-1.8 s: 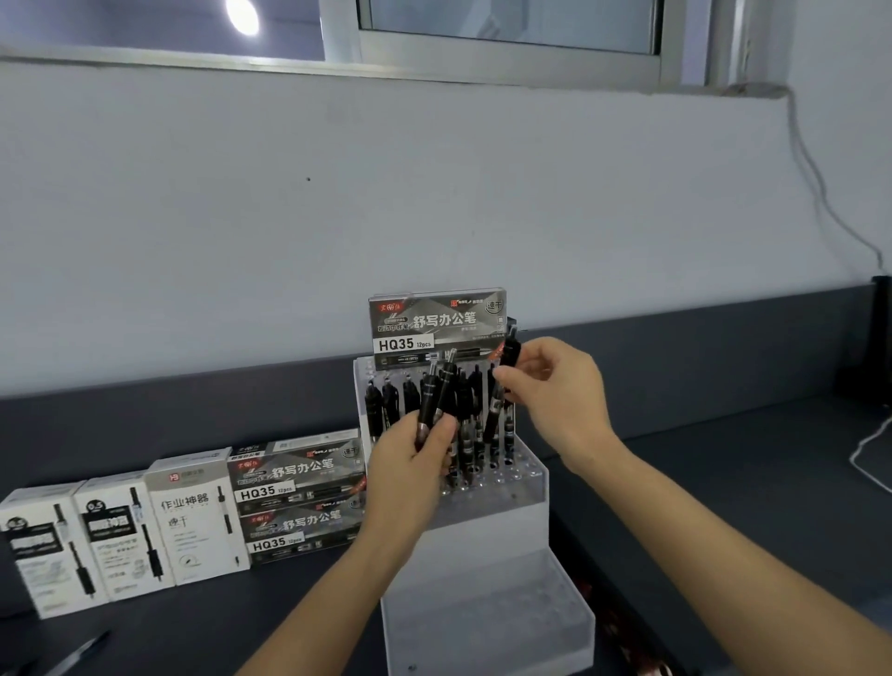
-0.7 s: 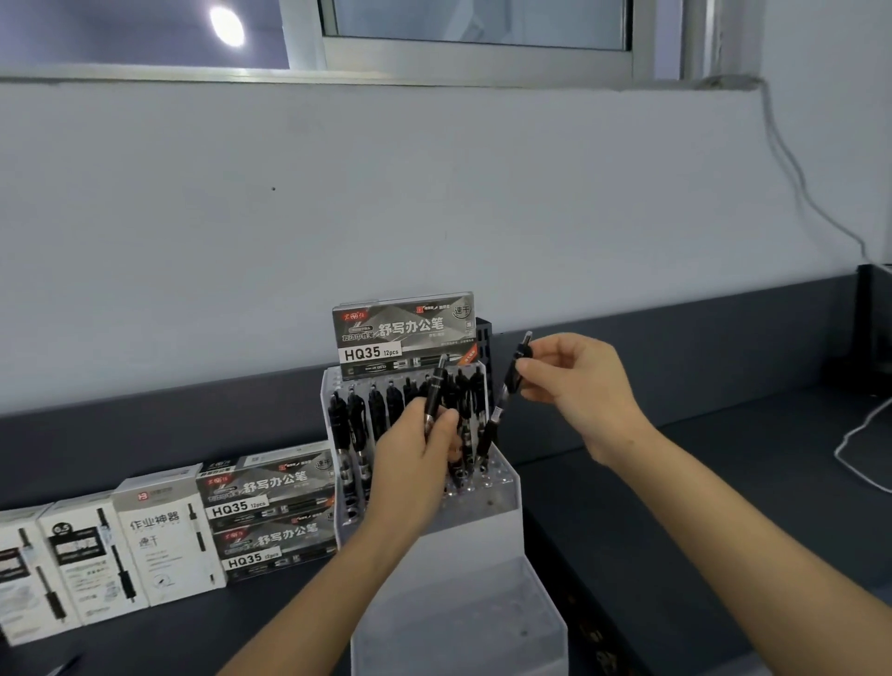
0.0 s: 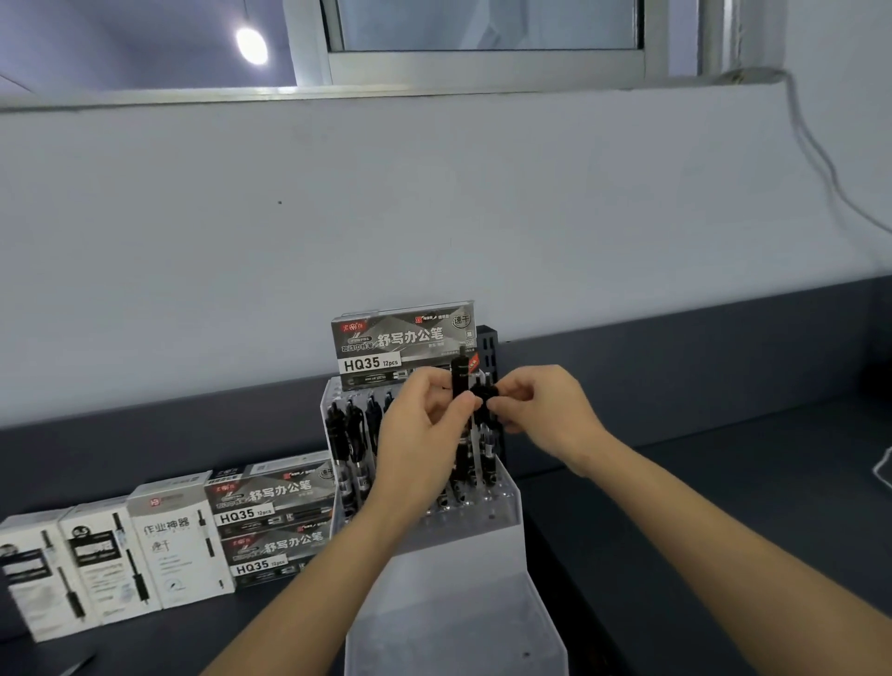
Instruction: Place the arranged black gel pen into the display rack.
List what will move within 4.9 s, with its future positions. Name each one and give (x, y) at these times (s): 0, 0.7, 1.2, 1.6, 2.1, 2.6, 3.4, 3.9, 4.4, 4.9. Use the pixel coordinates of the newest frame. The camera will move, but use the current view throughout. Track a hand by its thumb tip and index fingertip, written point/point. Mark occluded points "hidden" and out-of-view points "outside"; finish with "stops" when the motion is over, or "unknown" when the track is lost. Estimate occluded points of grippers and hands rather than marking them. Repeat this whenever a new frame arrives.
black gel pen: (461, 404) (467, 413) (477, 430) (474, 437) (470, 436) (464, 415) hidden hidden hidden hidden
left hand: (472, 389)/(465, 385) (474, 401)/(462, 385) (483, 422)/(476, 368) (467, 369)/(450, 378) (466, 386)/(447, 378) (385, 468)/(370, 439) outside outside outside outside
right hand: (490, 400)/(491, 406) (484, 402)/(483, 410) (491, 402)/(487, 403) (485, 399)/(487, 398) (483, 411)/(484, 409) (414, 476)/(404, 467) outside outside outside outside

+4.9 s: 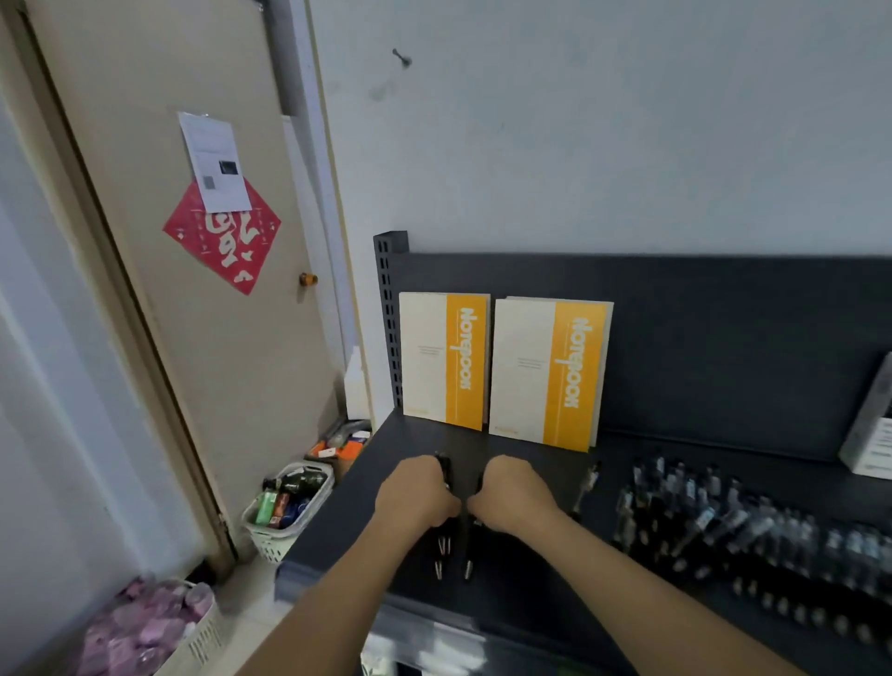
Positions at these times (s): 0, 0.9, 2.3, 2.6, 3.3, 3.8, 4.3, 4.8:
bunch of black gel pens: (443, 516) (791, 459) outside outside outside outside outside outside
black gel pen: (472, 523) (891, 489) outside outside hidden hidden hidden hidden
left hand: (448, 501)/(437, 499) (814, 465)/(835, 471) outside outside outside outside outside outside
right hand: (473, 504)/(487, 507) (855, 479)/(852, 477) outside outside outside outside outside outside

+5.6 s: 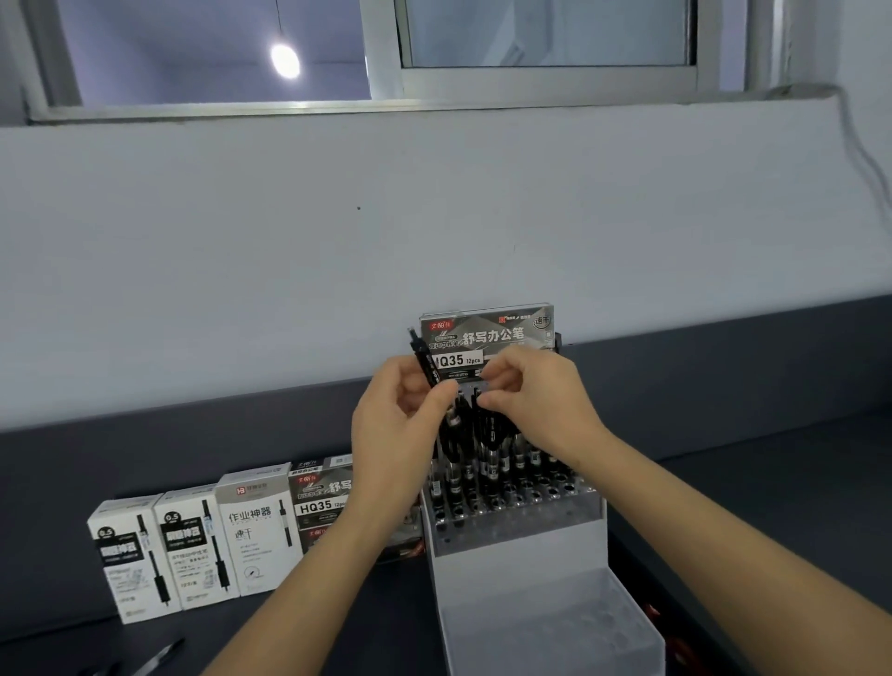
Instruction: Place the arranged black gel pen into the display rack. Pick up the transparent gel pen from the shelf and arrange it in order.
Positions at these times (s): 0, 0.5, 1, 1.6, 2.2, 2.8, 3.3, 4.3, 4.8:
bunch of black gel pens: (436, 387) (460, 419) (459, 426) (460, 440) (466, 444) (451, 451) hidden hidden hidden
black gel pen: (486, 439) (488, 440) (487, 443) (487, 449) (487, 446) (470, 452) hidden hidden hidden
left hand: (451, 379)/(442, 362) (478, 417)/(459, 403) (478, 413)/(456, 407) (485, 432)/(464, 409) (474, 404)/(469, 378) (454, 456)/(426, 410) (274, 610)/(264, 585) outside outside
right hand: (476, 392)/(479, 376) (478, 399)/(471, 373) (481, 400)/(477, 382) (479, 401)/(471, 386) (483, 401)/(485, 401) (496, 425)/(495, 403) (322, 618)/(309, 598) outside outside

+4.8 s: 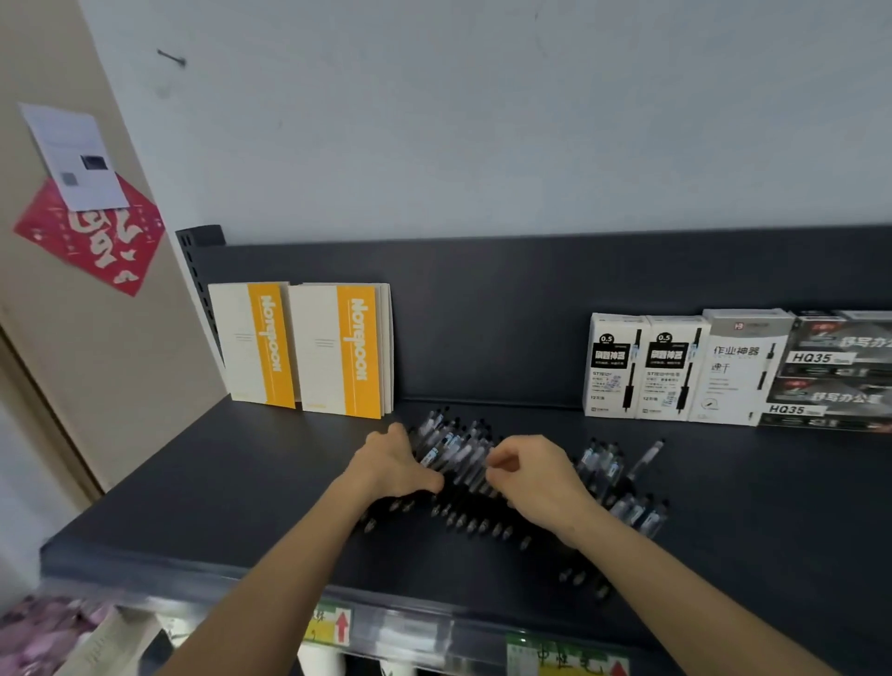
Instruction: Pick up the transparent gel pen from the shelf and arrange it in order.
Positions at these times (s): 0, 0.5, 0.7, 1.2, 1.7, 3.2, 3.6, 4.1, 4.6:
bunch of transparent gel pens: (407, 463) (395, 466) (398, 457) (475, 424) (552, 441) outside outside outside outside
transparent gel pen: hidden hidden hidden hidden (631, 388) outside outside outside outside
left hand: (442, 485)/(402, 448) (428, 463)/(401, 454) (424, 446)/(409, 441) (499, 413)/(495, 420) (573, 418)/(583, 423) outside outside outside outside
right hand: (491, 462)/(485, 457) (484, 471)/(475, 467) (489, 470)/(478, 467) (524, 403)/(514, 412) (620, 385)/(627, 392) outside outside outside outside

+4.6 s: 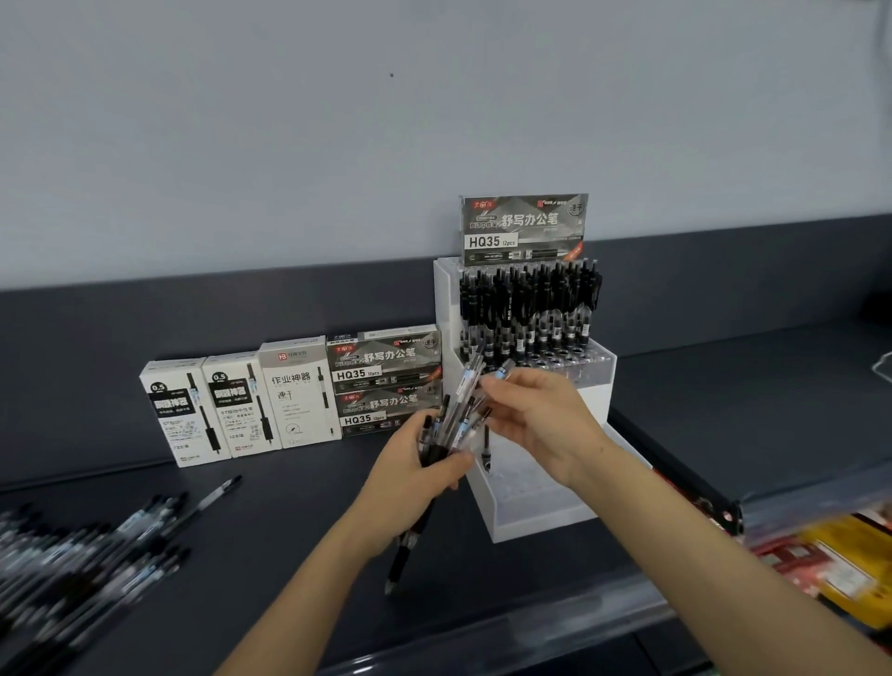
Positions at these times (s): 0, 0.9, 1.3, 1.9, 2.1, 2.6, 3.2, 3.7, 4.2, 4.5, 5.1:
bunch of transparent gel pens: (439, 453) (423, 458) (447, 445) (422, 436) (428, 428) (416, 422) (412, 418) (436, 428) (434, 416) (449, 407) (477, 408)
transparent gel pen: (484, 397) (502, 425) stops
transparent gel pen: hidden hidden (478, 417) (558, 385) (548, 397) (571, 407) stops
transparent gel pen: hidden hidden hidden hidden hidden hidden (642, 437) (628, 397) (595, 389) stops
left hand: (473, 452)/(469, 427) (456, 451)/(450, 430) (481, 443)/(475, 430) (444, 420)/(444, 426) (447, 409)/(446, 413) (434, 392)/(434, 399) (434, 395)/(437, 398) (460, 415)/(459, 410) (466, 401)/(459, 395) (478, 404)/(473, 400) (497, 421)/(495, 430)
right hand: (479, 381)/(482, 390) (492, 417)/(504, 418) (475, 428)/(476, 435) (580, 351)/(586, 368) (542, 369)/(555, 382) (517, 395)/(530, 396) (528, 462)/(528, 453) (536, 415)/(536, 409) (544, 416)/(546, 405) (543, 418)/(532, 411) (521, 423)/(513, 418)

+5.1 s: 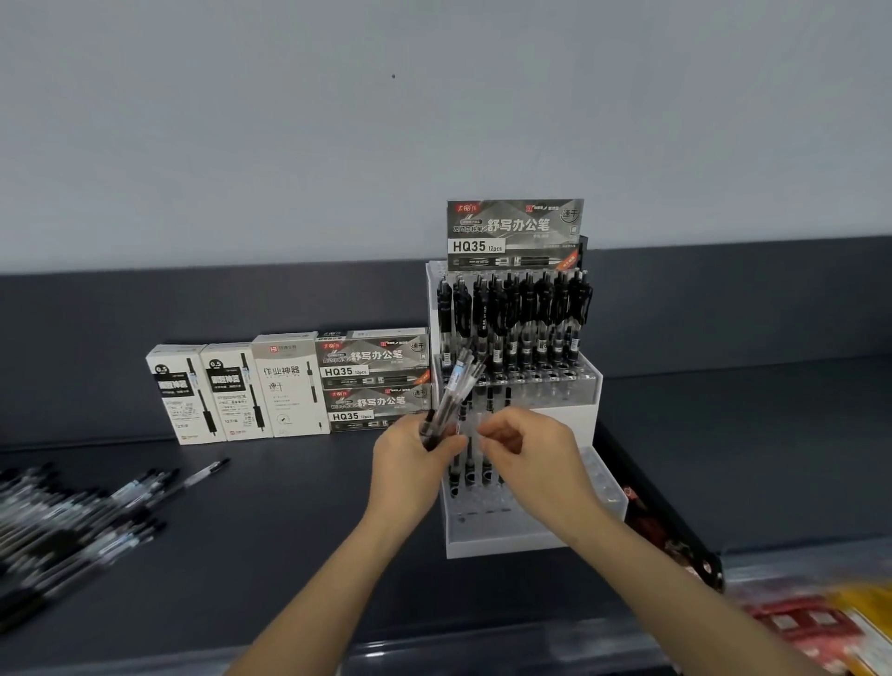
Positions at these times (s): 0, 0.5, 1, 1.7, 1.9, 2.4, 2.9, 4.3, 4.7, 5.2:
bunch of transparent gel pens: (440, 418) (419, 430) (390, 455) (392, 450) (392, 448) (399, 449) (382, 444) (437, 439) (452, 443) (504, 441)
transparent gel pen: hidden (452, 440) (451, 448) (453, 450) (455, 458) (455, 458) (455, 458) (455, 458) (455, 458) hidden
transparent gel pen: hidden hidden hidden hidden hidden (430, 426) (485, 420) (480, 459) (480, 459) hidden
transparent gel pen: hidden hidden hidden hidden hidden hidden hidden (535, 408) (525, 434) (537, 404)
left hand: (461, 434)/(454, 443) (458, 453)/(449, 458) (412, 458)/(424, 443) (419, 442)/(426, 437) (420, 438)/(420, 438) (433, 449)/(440, 440) (405, 430)/(419, 449) (449, 435)/(438, 480) (465, 448)/(471, 476) (545, 432)/(528, 461)
right hand: (484, 438)/(476, 432) (450, 412)/(460, 421) (442, 415)/(454, 435) (446, 427)/(449, 423) (447, 435)/(449, 437) (442, 424)/(448, 437) (486, 373)/(500, 382) (544, 376)/(548, 377) (524, 410)/(526, 412) (574, 385)/(570, 381)

